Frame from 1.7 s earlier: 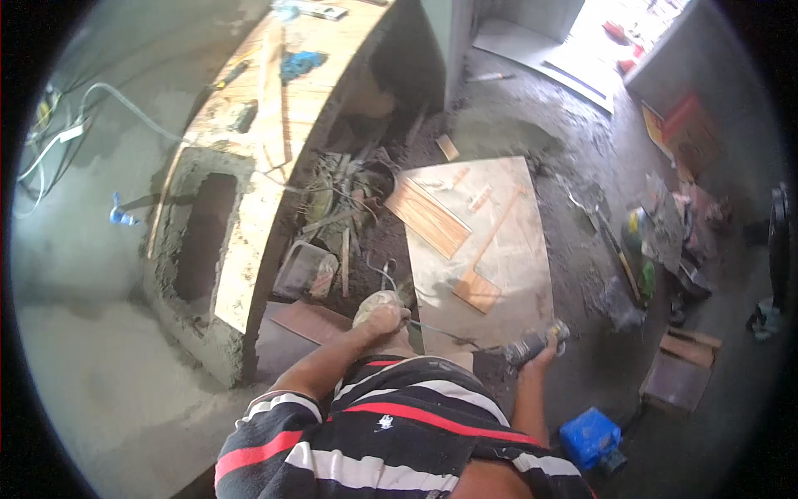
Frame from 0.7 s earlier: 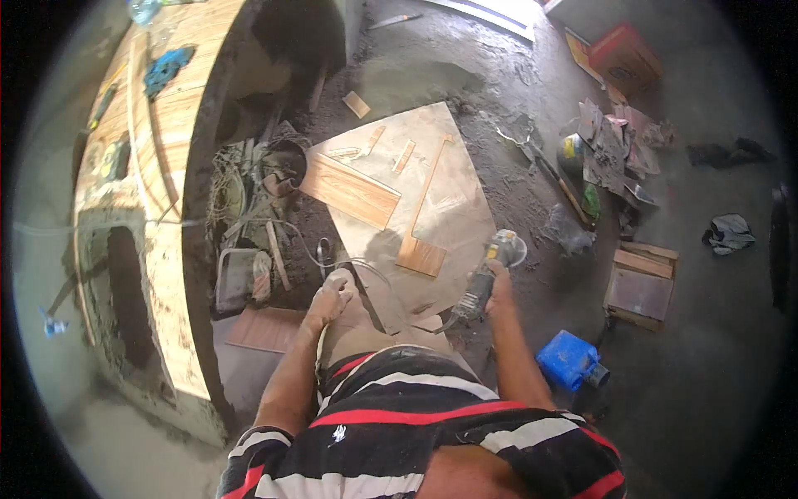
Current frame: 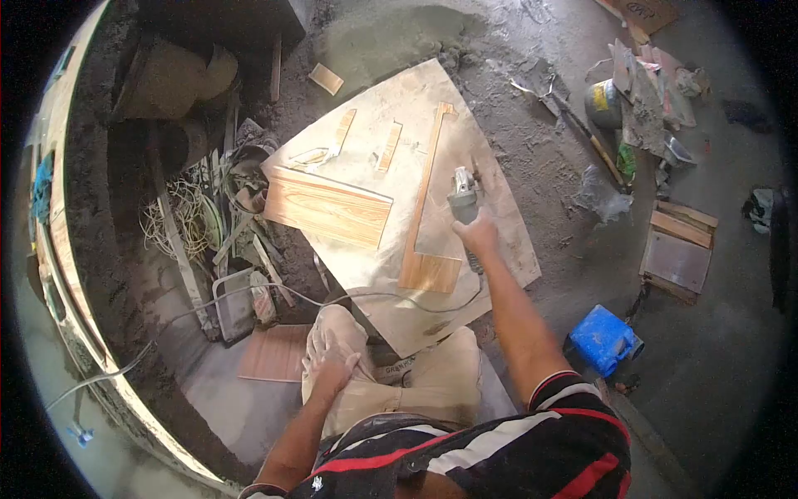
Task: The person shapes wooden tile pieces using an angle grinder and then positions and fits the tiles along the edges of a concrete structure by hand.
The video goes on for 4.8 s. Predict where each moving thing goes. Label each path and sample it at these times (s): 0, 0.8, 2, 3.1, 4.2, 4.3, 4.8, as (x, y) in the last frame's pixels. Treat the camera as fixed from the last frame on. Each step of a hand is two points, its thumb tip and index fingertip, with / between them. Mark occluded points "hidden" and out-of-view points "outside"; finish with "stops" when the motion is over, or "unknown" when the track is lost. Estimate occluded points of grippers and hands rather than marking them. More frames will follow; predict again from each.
right hand: (457, 224)/(477, 212) (451, 219)/(471, 201) (376, 381)/(376, 334) unknown

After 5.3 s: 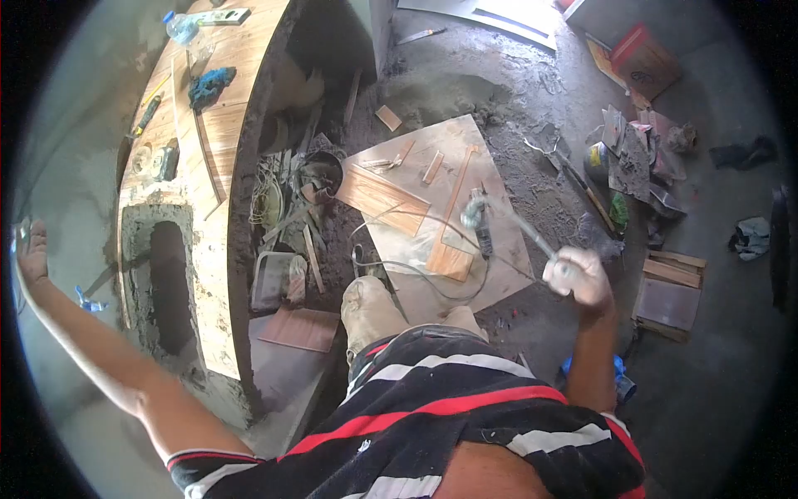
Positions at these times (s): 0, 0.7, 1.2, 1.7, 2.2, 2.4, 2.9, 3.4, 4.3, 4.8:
grey power cord with plug: (411, 218) (438, 241) (441, 294) (430, 290) (400, 260) (392, 255) (425, 282) (425, 276) (432, 279) (411, 282)
small wood-grain tile strip: (404, 152) (404, 152) (404, 152) (419, 148) (444, 193) (440, 196) (536, 275) (539, 314) (536, 310) (499, 234)
right hand: (555, 263)/(547, 275) (486, 292)/(488, 294) (461, 296)/(468, 298) (458, 244)/(461, 245) (437, 178)/(435, 185) (433, 186)/(435, 191) (527, 276)/(531, 282) (537, 316)/(537, 323) (530, 307)/(530, 308) (488, 234)/(502, 225)

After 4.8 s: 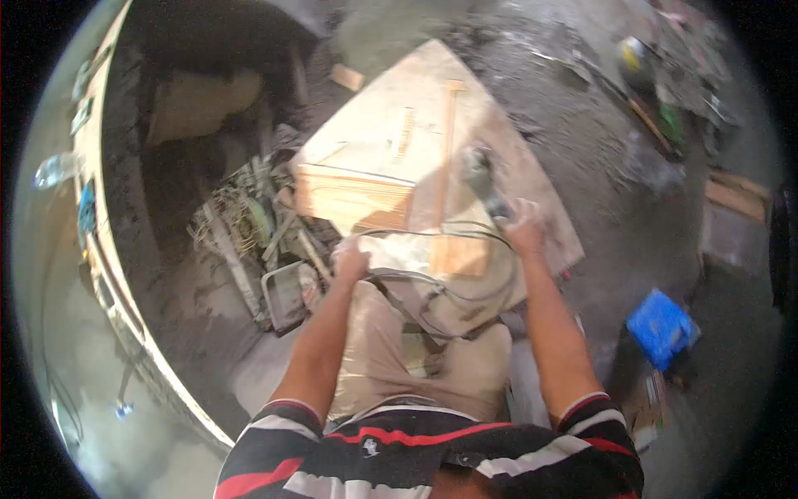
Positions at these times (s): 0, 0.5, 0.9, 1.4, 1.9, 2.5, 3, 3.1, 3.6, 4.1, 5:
grey angle grinder: (486, 187) (481, 180) (550, 239) (618, 377) (619, 384) (625, 371) (635, 356) (635, 357) (627, 362) (632, 369) (720, 325)
grey power cord with plug: (424, 277) (435, 273) (465, 345) (475, 479) (467, 492) (608, 435) (702, 368) (715, 366) (728, 399) hidden hidden
left hand: (369, 254)/(357, 236) (371, 240)/(375, 232) (402, 340)/(407, 336) (415, 485)/(434, 475) outside outside unknown
right hand: (499, 220)/(520, 200) (488, 210)/(486, 190) (545, 278)/(561, 255) (619, 382)/(619, 371) (632, 385)/(629, 377) (637, 370)/(630, 364) (648, 356)/(642, 347) (648, 358)/(641, 349) (637, 362)/(629, 357) (643, 369)/(637, 362) (727, 329)/(721, 328)

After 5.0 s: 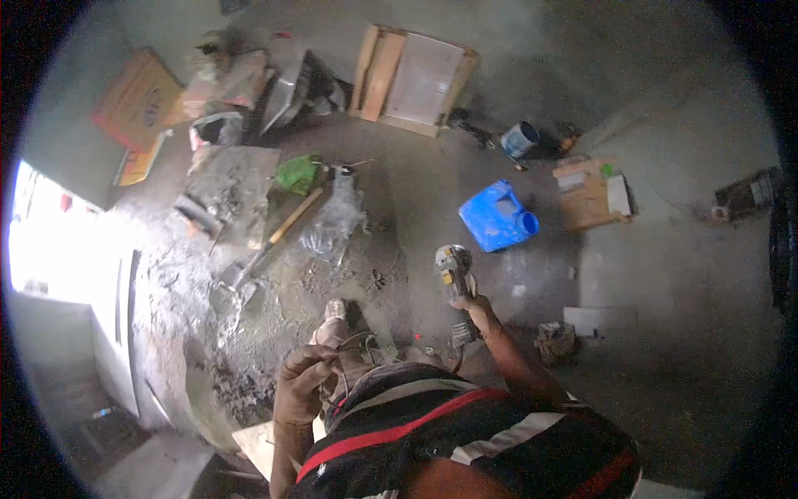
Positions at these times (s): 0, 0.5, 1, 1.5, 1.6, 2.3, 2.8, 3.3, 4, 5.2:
grey angle grinder: (458, 289) (471, 266) (517, 233) (486, 158) (475, 131) (411, 58) (390, 39) (339, 65) (325, 89) (330, 94)
grey power cord with plug: (353, 346) (380, 262) (450, 182) (421, 119) (404, 112) (371, 16) (362, 47) (344, 71) (316, 78) hidden
small wood-grain tile strip: hidden hidden hidden hidden hidden hidden (395, 32) hidden hidden (358, 38)
left hand: (322, 368)/(325, 359) (363, 253)/(367, 259) (437, 163)/(439, 164) (421, 106)/(423, 108) (408, 106)/(412, 103) (363, 8)/(363, 6) (356, 47)/(345, 45) (333, 77)/(317, 81) (319, 81)/(305, 85) (443, 140)/(450, 150)
right hand: (456, 304)/(456, 302) (463, 275)/(464, 276) (520, 237)/(518, 232) (484, 163)/(492, 153) (476, 134)/(475, 131) (414, 57)/(413, 61) (392, 37)/(391, 40) (336, 64)/(342, 66) (321, 91)/(327, 88) (365, 42)/(363, 42)

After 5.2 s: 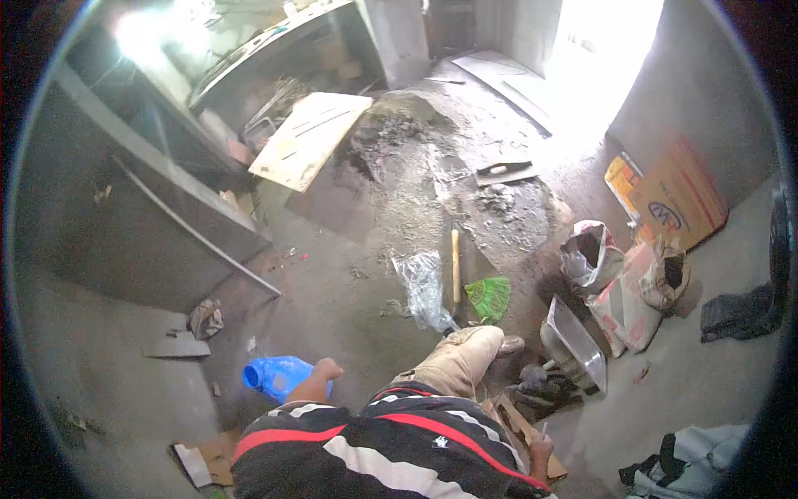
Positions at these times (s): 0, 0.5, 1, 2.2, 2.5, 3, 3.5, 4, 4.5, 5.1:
L-shaped wood-grain tile: (299, 145) (299, 145) (299, 145) (299, 145) (299, 145) (300, 143) (292, 139) (246, 115) (203, 105) (196, 104)
small wood-grain tile strip: (544, 432) (463, 361) (355, 255) (330, 147) (305, 157) (317, 168) (310, 164) (289, 135) (301, 154) (264, 137)
left hand: (343, 372)/(332, 370) (324, 344)/(323, 337) (239, 310)/(239, 310) (245, 144)/(245, 145) (273, 124)/(274, 123) (298, 128)/(299, 125) (287, 121)/(286, 123) (238, 97)/(240, 101) (199, 89)/(201, 92) (194, 89)/(193, 90)
right hand: (531, 435)/(534, 434) (462, 401)/(472, 410) (344, 262)/(357, 269) (322, 153)/(326, 156) (298, 160)/(299, 164) (310, 168)/(311, 176) (303, 166)/(304, 171) (282, 141)/(285, 140) (294, 161)/(296, 159) (257, 141)/(263, 142)

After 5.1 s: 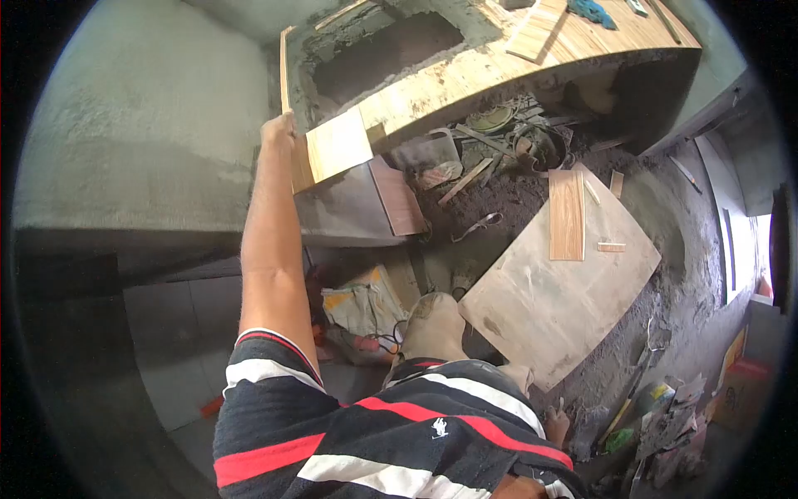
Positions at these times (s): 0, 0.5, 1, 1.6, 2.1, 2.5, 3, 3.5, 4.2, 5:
small wood-grain tile strip: (561, 405) (565, 383) hidden hidden hidden hidden hidden hidden hidden hidden
left hand: (291, 109)/(290, 116) (288, 110)/(288, 117) (288, 111)/(285, 121) (293, 119)/(289, 121) (333, 135)/(308, 112) (345, 164)/(325, 114) (346, 168)/(333, 118) (345, 155)/(333, 115) (347, 156)/(344, 112) (346, 161)/(316, 140)
right hand: (549, 410)/(555, 408) (552, 387)/(561, 376) (546, 382)/(546, 385) (539, 380)/(547, 371) (540, 373)/(543, 369) (543, 363)/(545, 364) (533, 362)/(538, 364) (529, 365)/(533, 358) (540, 377)/(543, 369) (540, 391)/(542, 388)

